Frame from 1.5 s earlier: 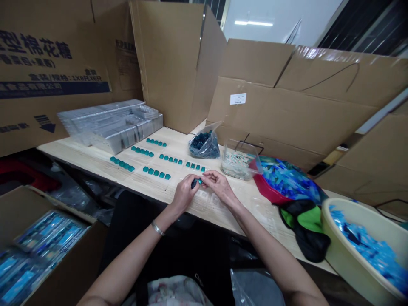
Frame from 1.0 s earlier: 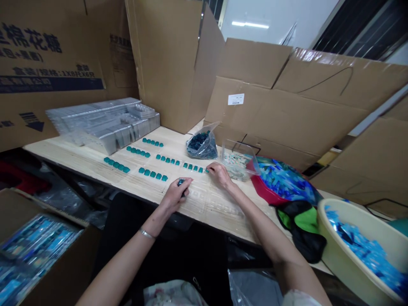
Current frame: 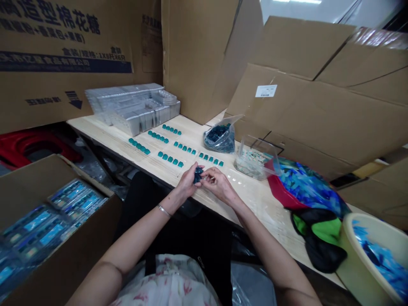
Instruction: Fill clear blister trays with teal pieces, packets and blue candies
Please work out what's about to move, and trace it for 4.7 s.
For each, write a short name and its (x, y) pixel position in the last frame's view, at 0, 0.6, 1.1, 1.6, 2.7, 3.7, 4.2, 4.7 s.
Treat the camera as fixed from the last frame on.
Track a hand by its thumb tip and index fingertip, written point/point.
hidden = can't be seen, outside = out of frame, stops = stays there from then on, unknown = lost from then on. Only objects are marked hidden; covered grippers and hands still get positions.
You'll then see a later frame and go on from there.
handful of teal pieces: (198, 175) (201, 177) (202, 175) (198, 168) (204, 177) (203, 171) stops
left hand: (197, 162)/(204, 167) (207, 166)/(208, 169) (208, 166)/(208, 170) (208, 166)/(205, 167) (213, 178)/(211, 180) (208, 170)/(205, 170) (207, 165)/(205, 168) (212, 169)/(208, 167)
right hand: (201, 181)/(200, 178) (212, 168)/(213, 166) (214, 168)/(213, 165) (224, 166)/(219, 162) (212, 170)/(210, 168) (214, 161)/(214, 163) stops

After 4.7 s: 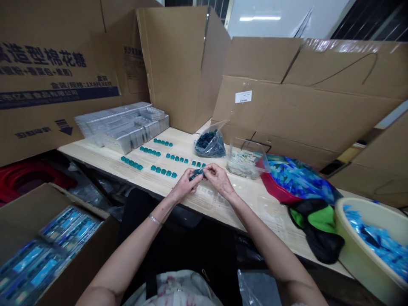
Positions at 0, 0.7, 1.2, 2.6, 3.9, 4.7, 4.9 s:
handful of teal pieces: (194, 176) (195, 174) (198, 173) hidden (183, 181) (187, 184) (186, 185)
right hand: (203, 170)/(203, 171) (204, 170)/(203, 170) (208, 171)/(207, 170) outside (197, 179)/(194, 178) (199, 183)/(195, 184) (198, 187)/(193, 186)

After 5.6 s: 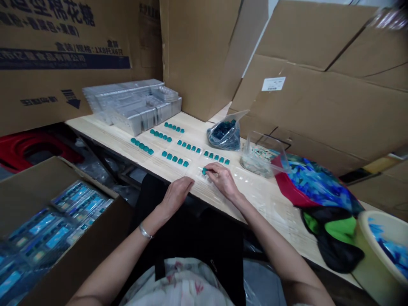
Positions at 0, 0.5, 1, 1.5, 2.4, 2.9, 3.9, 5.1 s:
handful of teal pieces: hidden hidden (185, 177) (187, 173) (193, 178) (190, 178) (184, 178) hidden
teal plastic piece: hidden hidden hidden (198, 166) (203, 175) (203, 182) hidden hidden
left hand: (193, 185)/(196, 184) (194, 181)/(196, 182) (183, 161)/(192, 165) (198, 171)/(199, 165) (201, 177)/(205, 171) (202, 182)/(207, 178) (183, 162)/(195, 165) (207, 177)/(207, 167)
right hand: (207, 172)/(203, 170) (198, 172)/(195, 175) (194, 174)/(188, 169) (202, 170)/(199, 167) (207, 176)/(205, 172) (208, 181)/(207, 180) (204, 177)/(200, 172) (211, 172)/(209, 172)

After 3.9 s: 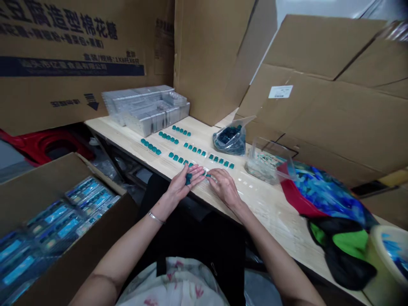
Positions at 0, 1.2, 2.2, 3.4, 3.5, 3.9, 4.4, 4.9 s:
teal plastic piece: hidden hidden hidden (213, 176) (213, 177) (217, 181) (224, 181) (219, 181)
left hand: (189, 163)/(199, 166) (211, 178)/(212, 169) (211, 190)/(210, 190) (213, 179)/(214, 172) (213, 178)/(215, 173) (215, 182)/(216, 179) (213, 191)/(216, 187) (211, 194)/(212, 195)
right hand: (208, 178)/(204, 173) (215, 173)/(213, 173) (213, 179)/(210, 181) (216, 179)/(213, 177) (218, 180)/(214, 178) (220, 184)/(216, 182) (227, 181)/(225, 177) (221, 182)/(216, 183)

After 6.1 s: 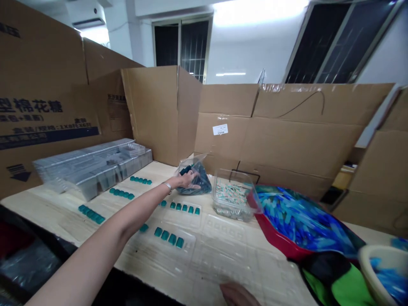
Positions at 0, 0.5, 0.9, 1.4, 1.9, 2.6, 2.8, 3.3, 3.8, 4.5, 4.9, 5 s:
handful of teal pieces: hidden hidden (189, 170) (186, 198) (169, 250) (164, 245) (166, 244) (170, 251) (163, 270) (149, 264) (165, 242) (166, 239)
teal plastic piece: hidden hidden hidden hidden (187, 238) (179, 242) (179, 244) (181, 247) (185, 258) (183, 248) hidden hidden
teal plastic piece: hidden hidden hidden hidden hidden hidden hidden hidden hidden hidden (131, 293) (138, 288)
left hand: (199, 189)/(199, 177) (192, 192)/(198, 181) (194, 171)/(193, 171) (193, 187)/(193, 192) (181, 236)/(183, 235) (176, 246)/(178, 242) (175, 243)/(179, 240) (178, 250)/(180, 244) (171, 271)/(175, 265) (159, 240)/(162, 241) (170, 225)/(171, 235) (170, 224)/(170, 232)

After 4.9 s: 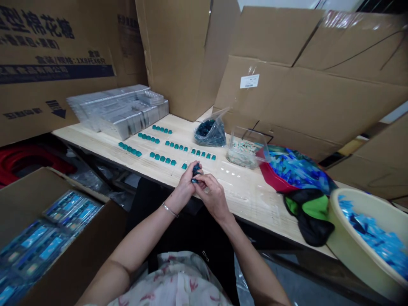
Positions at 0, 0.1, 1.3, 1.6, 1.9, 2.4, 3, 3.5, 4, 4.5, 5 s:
handful of teal pieces: (196, 170) (196, 169) (206, 178) (206, 182) (205, 181) (204, 179) (208, 175) (208, 174) (211, 176) stops
teal plastic piece: (194, 180) (197, 179) (218, 175) (233, 169) (226, 164) stops
teal plastic piece: hidden hidden hidden hidden hidden hidden (214, 173) (222, 169) (222, 170) (219, 174) (235, 170)
left hand: (199, 161)/(200, 166) (199, 160)/(199, 165) (212, 178)/(214, 177) (213, 182)/(215, 181) (213, 181)/(215, 181) (206, 166)/(212, 170) (209, 164)/(212, 169) (220, 173)/(219, 174) (218, 175)/(219, 175) (216, 176)/(218, 174) (219, 179)/(219, 177)
right hand: (196, 185)/(194, 180) (199, 182)/(198, 178) (218, 179)/(216, 173) (233, 171)/(232, 167) (227, 165)/(225, 162) (224, 167)/(223, 163) (216, 174)/(216, 173) (225, 171)/(223, 168) (221, 175)/(220, 170) (223, 180)/(218, 175) (237, 171)/(236, 169)

